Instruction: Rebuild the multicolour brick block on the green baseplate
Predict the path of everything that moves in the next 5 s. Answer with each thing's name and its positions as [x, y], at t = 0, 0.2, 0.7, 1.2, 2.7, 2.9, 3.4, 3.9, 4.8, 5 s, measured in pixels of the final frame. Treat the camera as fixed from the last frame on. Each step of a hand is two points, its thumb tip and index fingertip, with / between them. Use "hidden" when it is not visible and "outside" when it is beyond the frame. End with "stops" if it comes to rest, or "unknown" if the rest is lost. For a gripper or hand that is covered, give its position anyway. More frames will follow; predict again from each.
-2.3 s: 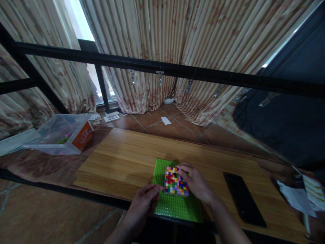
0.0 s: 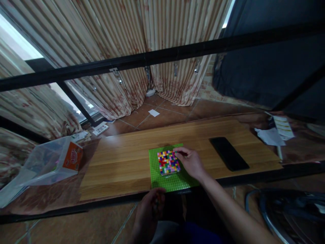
handful of small multicolour bricks: [156, 203] [157, 201] [156, 202] [156, 202] [159, 197] [161, 197] [164, 194] [157, 191] [160, 187] [158, 191]
small yellow brick: hidden hidden hidden hidden hidden hidden [172, 177] [174, 151] [172, 152] hidden
left hand: [159, 191]/[163, 192] [159, 190]/[163, 190] [158, 191]/[163, 191] [158, 191]/[163, 190] [162, 184]/[167, 177] [165, 184]/[170, 174] [168, 180]/[172, 174] [159, 178]/[162, 182] [162, 177]/[165, 178] [161, 177]/[165, 176]
right hand: [176, 153]/[173, 151] [173, 151]/[169, 150] [171, 150]/[168, 151] [170, 151]/[167, 151] [174, 177]/[169, 175] [169, 184]/[162, 185] [174, 175]/[172, 177] [175, 151]/[173, 151] [173, 152]/[171, 153] [176, 154]/[173, 153]

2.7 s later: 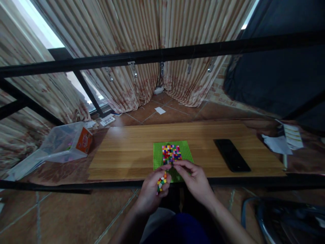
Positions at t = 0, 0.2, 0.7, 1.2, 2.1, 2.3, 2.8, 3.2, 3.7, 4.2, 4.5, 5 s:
handful of small multicolour bricks: [161, 182] [164, 182] [166, 180] [159, 178] [162, 175] [160, 177] [163, 180] [167, 182] [162, 180] [163, 179] [163, 180] [156, 175]
small yellow brick: hidden hidden [175, 166] [178, 145] [176, 146] hidden hidden hidden hidden hidden hidden hidden
small orange brick: hidden hidden hidden hidden hidden hidden hidden [176, 160] [178, 146] [177, 146] [177, 146] hidden
left hand: [165, 171]/[170, 167] [168, 171]/[173, 164] [171, 168]/[174, 165] [162, 166]/[164, 171] [165, 166]/[168, 168] [164, 166]/[168, 166] [167, 166]/[169, 161] [171, 166]/[175, 163] [165, 167]/[169, 167] [165, 167]/[168, 167] [165, 167]/[170, 167] [155, 165]/[157, 160]
right hand: [177, 167]/[172, 164] [172, 172]/[165, 173] [177, 165]/[175, 166] [179, 145]/[177, 146] [177, 146]/[175, 147] [180, 148]/[178, 146] [167, 172]/[166, 171] [178, 160]/[175, 160] [180, 145]/[177, 147] [179, 145]/[176, 148] [179, 146]/[175, 147] [172, 175]/[166, 171]

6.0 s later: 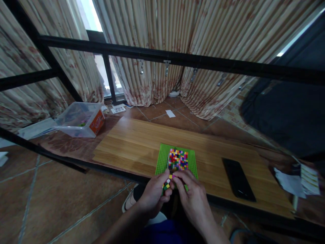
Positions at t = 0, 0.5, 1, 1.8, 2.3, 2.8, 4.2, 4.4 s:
handful of small multicolour bricks: [167, 184] [167, 187] [161, 177] [153, 173] [153, 174] [154, 175] [160, 180] [161, 180]
left hand: [170, 171]/[173, 180] [174, 173]/[174, 184] [167, 166]/[168, 175] [157, 163]/[159, 171] [157, 164]/[160, 171] [157, 164]/[160, 172] [165, 167]/[166, 176] [167, 167]/[168, 177]
right hand: [176, 179]/[170, 179] [176, 180]/[171, 179] [178, 165]/[175, 164] [171, 151]/[171, 153] [173, 155]/[170, 152] [172, 157]/[169, 152] [166, 173]/[162, 169] [167, 175]/[163, 172]

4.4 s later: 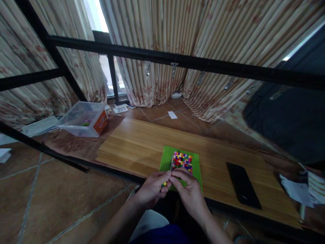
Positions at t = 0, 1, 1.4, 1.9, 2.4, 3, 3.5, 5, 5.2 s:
handful of small multicolour bricks: [165, 184] [159, 180] [158, 180] [159, 180] [158, 181] [160, 181] [164, 186] [156, 177] [156, 177]
left hand: [172, 171]/[172, 180] [163, 170]/[167, 175] [163, 169]/[167, 175] [163, 170]/[166, 175] [163, 170]/[166, 176] [162, 165]/[168, 175] [170, 172]/[169, 182] [160, 167]/[163, 172] [160, 167]/[163, 172]
right hand: [172, 178]/[167, 175] [179, 154]/[178, 154] [180, 158]/[177, 156] [180, 158]/[175, 156] [182, 158]/[178, 154] [170, 180]/[165, 174] [169, 180]/[165, 181] [179, 156]/[176, 157] [180, 155]/[176, 157]

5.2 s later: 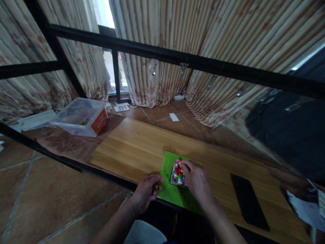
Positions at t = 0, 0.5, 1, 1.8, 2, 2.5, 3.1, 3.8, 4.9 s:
handful of small multicolour bricks: [156, 186] [156, 187] [156, 187] [156, 187] [156, 187] [155, 187] [155, 188] [162, 197] [164, 200]
left hand: [161, 176]/[164, 181] [161, 177]/[163, 181] [162, 177]/[164, 181] [161, 177]/[164, 181] [162, 177]/[163, 181] [161, 178]/[164, 181] [161, 178]/[163, 181] [163, 180]/[170, 181] [166, 185]/[173, 188]
right hand: [183, 163]/[178, 165] [186, 165]/[183, 164] [185, 162]/[185, 160] [184, 161]/[181, 162] [185, 156]/[181, 158] [178, 157]/[177, 163] [187, 154]/[181, 157] [180, 211]/[174, 203] [192, 184]/[188, 180]

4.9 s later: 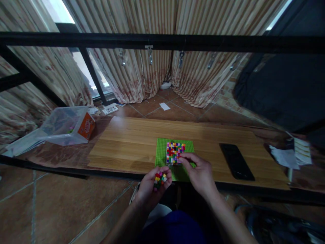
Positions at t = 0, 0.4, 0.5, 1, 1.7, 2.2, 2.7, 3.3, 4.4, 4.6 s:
small white brick: hidden hidden hidden hidden hidden hidden [169, 176] hidden [174, 144] [173, 145]
right hand: [180, 159]/[178, 157] [175, 146]/[174, 146] [174, 146]/[173, 146] [173, 146]/[174, 142] [173, 143]/[170, 144] [181, 145]/[178, 143] [171, 178]/[169, 172] [178, 168]/[174, 166] [175, 144]/[174, 142] [174, 144]/[173, 143]

